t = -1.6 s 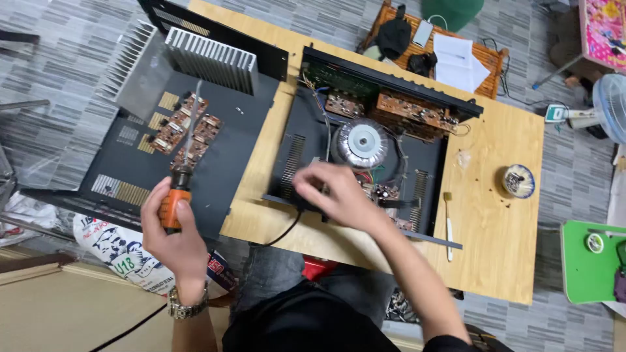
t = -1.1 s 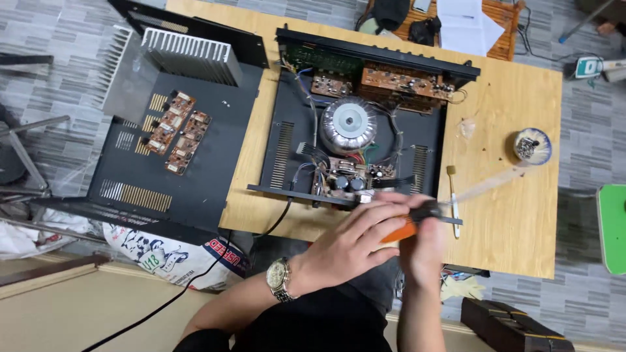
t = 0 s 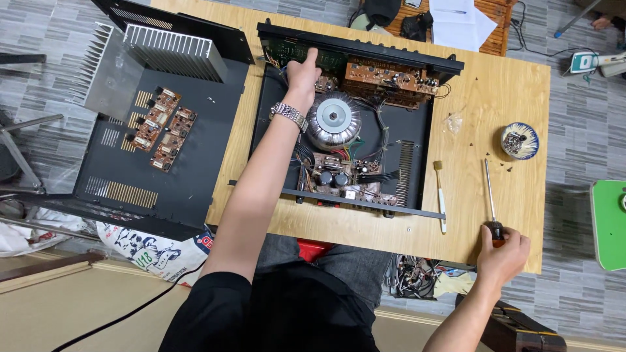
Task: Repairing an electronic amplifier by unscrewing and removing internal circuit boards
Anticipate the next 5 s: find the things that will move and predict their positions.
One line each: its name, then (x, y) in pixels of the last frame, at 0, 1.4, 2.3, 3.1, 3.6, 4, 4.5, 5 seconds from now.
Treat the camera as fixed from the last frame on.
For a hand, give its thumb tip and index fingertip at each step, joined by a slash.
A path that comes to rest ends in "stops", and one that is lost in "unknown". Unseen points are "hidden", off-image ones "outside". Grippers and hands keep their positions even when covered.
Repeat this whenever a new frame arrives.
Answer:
display circuit board: (305, 56) (303, 71) (294, 69) (290, 74) (298, 77) (298, 77) (291, 77) (292, 74)
left hand: (312, 48)/(308, 62) (304, 72)/(301, 65) (307, 77)/(306, 75) (253, 52)/(255, 51) (268, 61)/(268, 56) (273, 62)/(269, 60) stops
right hand: (485, 226)/(503, 229) (346, 95)/(356, 76) (308, 82)/(314, 62) (312, 86)/(315, 62) (318, 89)/(321, 63) (312, 91)/(319, 67) (300, 90)/(308, 69) (304, 86)/(311, 65)

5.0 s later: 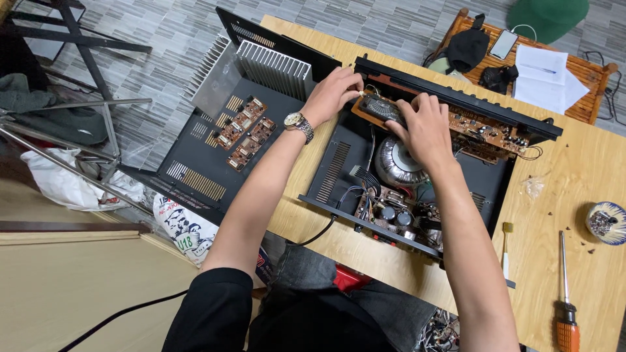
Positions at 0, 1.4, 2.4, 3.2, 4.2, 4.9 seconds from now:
left hand: (366, 97)/(357, 91) (359, 96)/(358, 94) (357, 95)/(358, 93) (353, 95)/(343, 106) (354, 100)/(349, 120) (351, 98)/(351, 111)

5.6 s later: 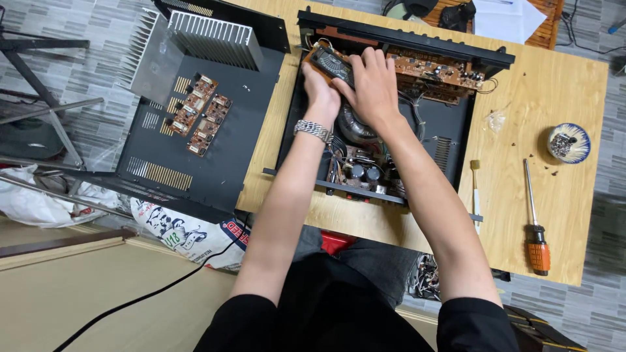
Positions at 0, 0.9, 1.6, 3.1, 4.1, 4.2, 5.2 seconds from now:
white toothbrush: (476, 196) (476, 196) (474, 196) (360, 78) (366, 83) (368, 80) (369, 76)
left hand: (304, 63)/(322, 52) (310, 50)/(330, 49) (307, 50)/(330, 49) (299, 58)/(334, 51) (297, 56)/(333, 49) (299, 55)/(336, 47) (321, 37)/(324, 52)
right hand: (335, 79)/(353, 60) (390, 66)/(409, 40) (473, 219)/(484, 221) (380, 89)/(394, 106) (385, 93)/(401, 106) (386, 90)/(403, 104) (381, 89)/(389, 97)

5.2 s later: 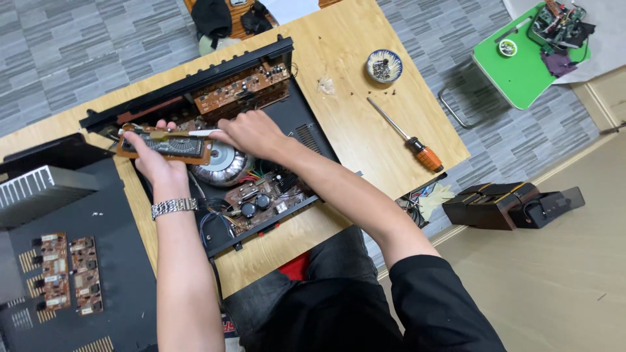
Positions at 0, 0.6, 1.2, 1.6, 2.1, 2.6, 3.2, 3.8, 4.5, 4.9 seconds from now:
white toothbrush: (192, 133) (189, 132) (192, 134) (191, 139) (189, 142) (199, 145) (205, 146) (218, 135) (226, 137) (227, 144)
left hand: (126, 129)/(146, 133) (130, 127)/(143, 134) (134, 122)/(143, 137) (132, 126)/(142, 137) (121, 134)/(141, 126) (120, 140)/(147, 135) (112, 147)/(140, 138) stops
right hand: (211, 136)/(226, 134) (209, 135)/(228, 133) (211, 136)/(229, 136) (210, 140)/(226, 137) (207, 144)/(227, 139) (217, 146)/(233, 140) (219, 147)/(240, 139) (235, 137)/(258, 137) (240, 138)/(265, 137) (242, 145)/(263, 142)

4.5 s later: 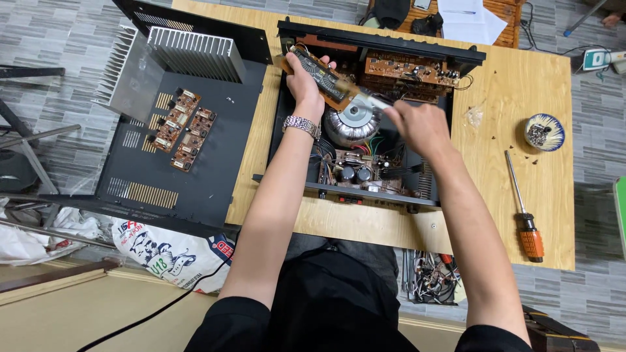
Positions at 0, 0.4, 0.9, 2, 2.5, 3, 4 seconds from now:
white toothbrush: (372, 101) (368, 107) (377, 97) (376, 94) (377, 92) (364, 91) (369, 89)
right hand: (384, 109)/(401, 122) (382, 115)/(397, 125) (394, 107)/(409, 118) (391, 104)/(405, 121) (391, 102)/(404, 116) (379, 102)/(392, 113) (383, 100)/(396, 109)

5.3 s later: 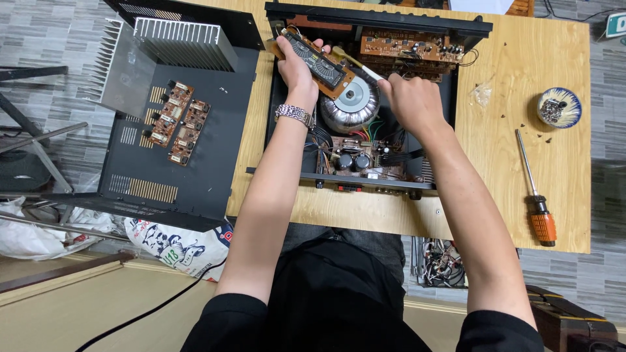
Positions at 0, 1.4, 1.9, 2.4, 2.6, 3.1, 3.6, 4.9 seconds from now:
white toothbrush: (366, 69) (368, 70) (368, 73) (368, 66) (369, 67) (366, 67) (367, 62) (354, 62)
left hand: (278, 37)/(305, 43) (280, 39)/(299, 51) (279, 39)/(297, 47) (282, 37)/(304, 42) (280, 37)/(303, 45) (279, 37)/(296, 45) (279, 37)/(298, 48) (277, 38)/(296, 52)
right hand: (382, 81)/(397, 92) (385, 87)/(400, 97) (383, 85)/(399, 102) (386, 81)/(401, 90) (385, 79)/(402, 91) (382, 79)/(398, 88) (385, 77)/(400, 87) (370, 73)/(387, 81)

